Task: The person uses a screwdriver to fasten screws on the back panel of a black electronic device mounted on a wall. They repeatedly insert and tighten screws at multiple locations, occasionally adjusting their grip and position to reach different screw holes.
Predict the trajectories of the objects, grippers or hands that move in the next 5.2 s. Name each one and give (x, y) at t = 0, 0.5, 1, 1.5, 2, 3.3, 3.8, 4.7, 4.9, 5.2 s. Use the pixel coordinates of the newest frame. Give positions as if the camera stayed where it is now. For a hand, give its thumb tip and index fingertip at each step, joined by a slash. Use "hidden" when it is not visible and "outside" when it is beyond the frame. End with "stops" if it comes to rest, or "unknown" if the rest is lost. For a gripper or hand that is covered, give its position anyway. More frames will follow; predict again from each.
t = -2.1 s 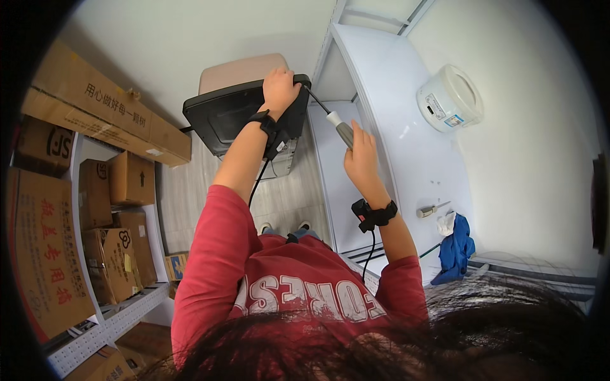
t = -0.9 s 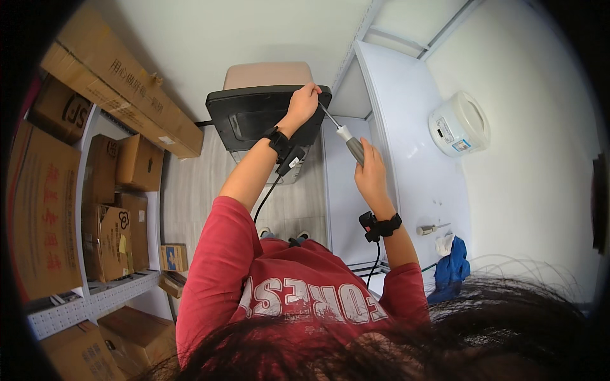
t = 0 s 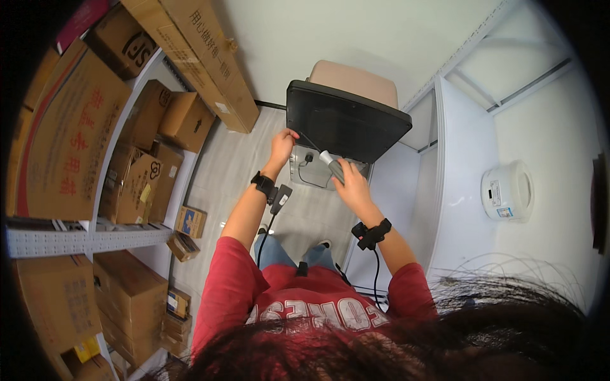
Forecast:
gray and white screwdriver: (328, 160) (296, 166) (296, 164) (295, 160) (292, 156) (295, 151) stops
left hand: (289, 138)/(297, 138) (289, 132)/(287, 121) (297, 119)/(293, 115) (298, 117)/(295, 115) (297, 116)/(295, 113) (298, 115)/(287, 120) (298, 117)/(296, 116) stops
right hand: (334, 178)/(340, 161) (293, 182)/(306, 171) (290, 180)/(304, 171) (287, 175)/(302, 167) (287, 173)/(299, 163) (287, 175)/(292, 160) (285, 176)/(290, 165) (293, 175)/(299, 163) (289, 175)/(293, 164) (295, 176)/(306, 164)

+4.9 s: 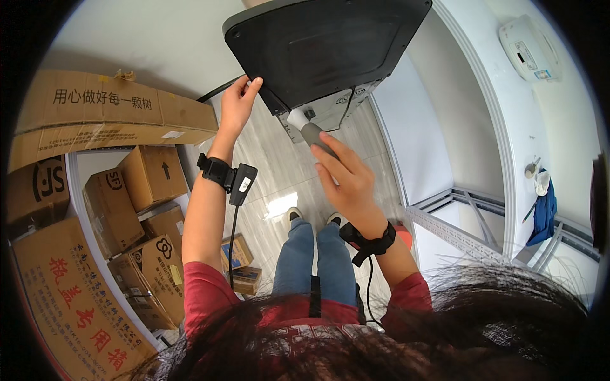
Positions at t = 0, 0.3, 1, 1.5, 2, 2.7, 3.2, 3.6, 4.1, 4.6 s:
gray and white screwdriver: (304, 125) (306, 123) (300, 123) (301, 125) (302, 131) (305, 134) (302, 131) (299, 131) (300, 128) (290, 126)
right hand: (318, 165)/(315, 147) (326, 159)/(333, 135) (316, 163)/(322, 144) (320, 165)/(329, 140) (315, 166)/(331, 132) (318, 168)/(327, 139) (310, 165)/(321, 135) (309, 161)/(317, 138) (307, 160)/(317, 133) (298, 165)/(303, 140)

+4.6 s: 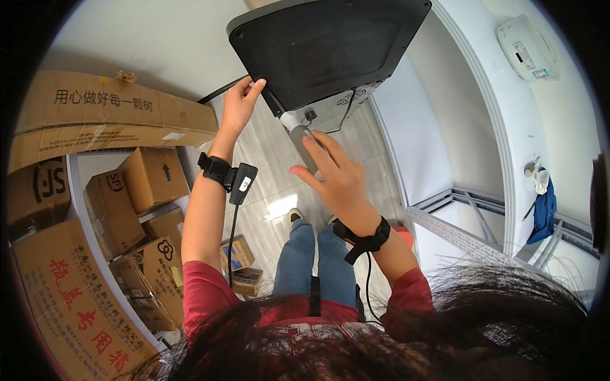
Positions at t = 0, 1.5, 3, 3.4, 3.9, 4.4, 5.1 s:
gray and white screwdriver: (294, 127) (292, 116) (296, 119) (291, 118) (289, 121) (291, 125) (291, 111)
left hand: (264, 80)/(260, 80) (273, 91)/(260, 86) (274, 89)/(265, 91) (273, 90)/(261, 83) (275, 91)/(263, 84) (274, 88)/(266, 91) (275, 88)/(265, 83)
right hand: (302, 165)/(307, 141) (314, 152)/(309, 132) (320, 166)/(318, 139) (313, 155)/(311, 130) (308, 161)/(298, 140) (298, 174)/(294, 146) (318, 137)/(306, 118)

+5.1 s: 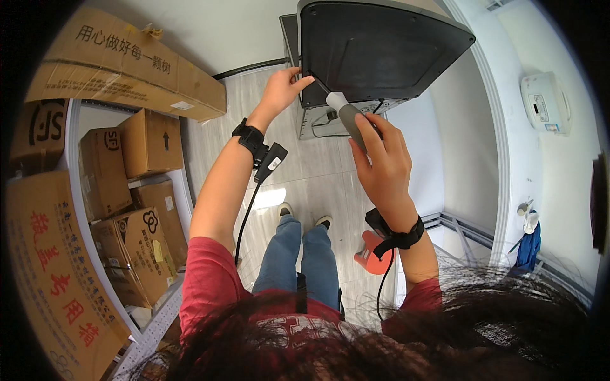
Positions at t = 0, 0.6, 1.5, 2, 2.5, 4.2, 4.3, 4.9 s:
gray and white screwdriver: (342, 107) (341, 111) (347, 118) (342, 120) (336, 123) stops
right hand: (360, 139)/(357, 118) (351, 148)/(354, 124) (354, 155)/(354, 141) (345, 154)/(363, 128) (352, 148)/(355, 134) (327, 163)/(332, 142) (328, 163)/(332, 142) (339, 169)/(340, 143)

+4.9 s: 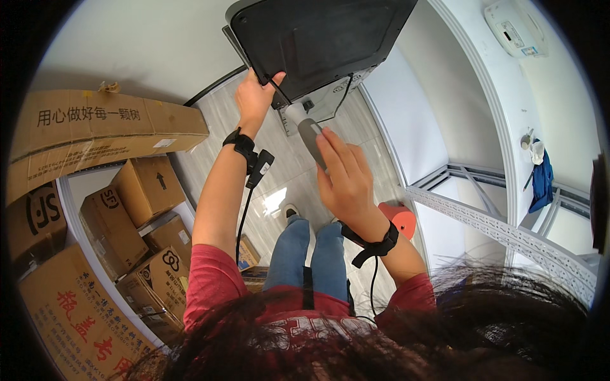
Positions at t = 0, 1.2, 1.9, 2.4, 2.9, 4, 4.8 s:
gray and white screwdriver: (302, 119) (303, 121) (301, 120) (304, 119) (303, 119) (312, 117) (320, 127)
right hand: (326, 161)/(317, 137) (326, 168)/(325, 140) (328, 167)/(321, 144) (329, 169)/(314, 147) (326, 172)/(312, 151) (335, 163)/(337, 128) (341, 157)/(351, 129)

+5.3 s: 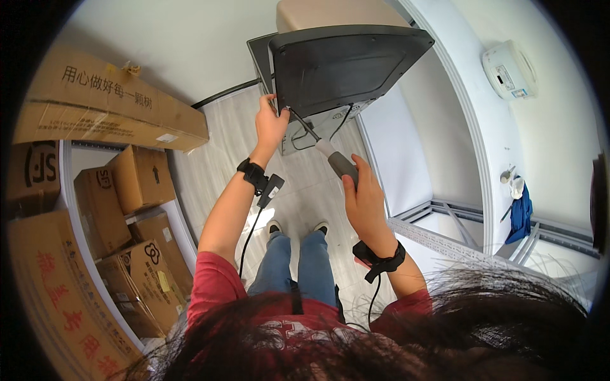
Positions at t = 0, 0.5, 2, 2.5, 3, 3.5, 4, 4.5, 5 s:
gray and white screwdriver: (328, 150) (334, 169) (314, 157) (316, 159) (318, 161) (332, 170) (368, 145) (362, 138) (362, 137)
left hand: (286, 105)/(273, 101) (283, 125)/(290, 131) (283, 129)/(276, 126) (300, 141)/(307, 149) (282, 135)/(289, 139) (289, 131)/(298, 136) (357, 136)/(364, 148) (353, 131)/(361, 141) (352, 130)/(360, 139)
right hand: (347, 177)/(354, 156) (353, 188)/(356, 167) (323, 181)/(329, 161) unknown

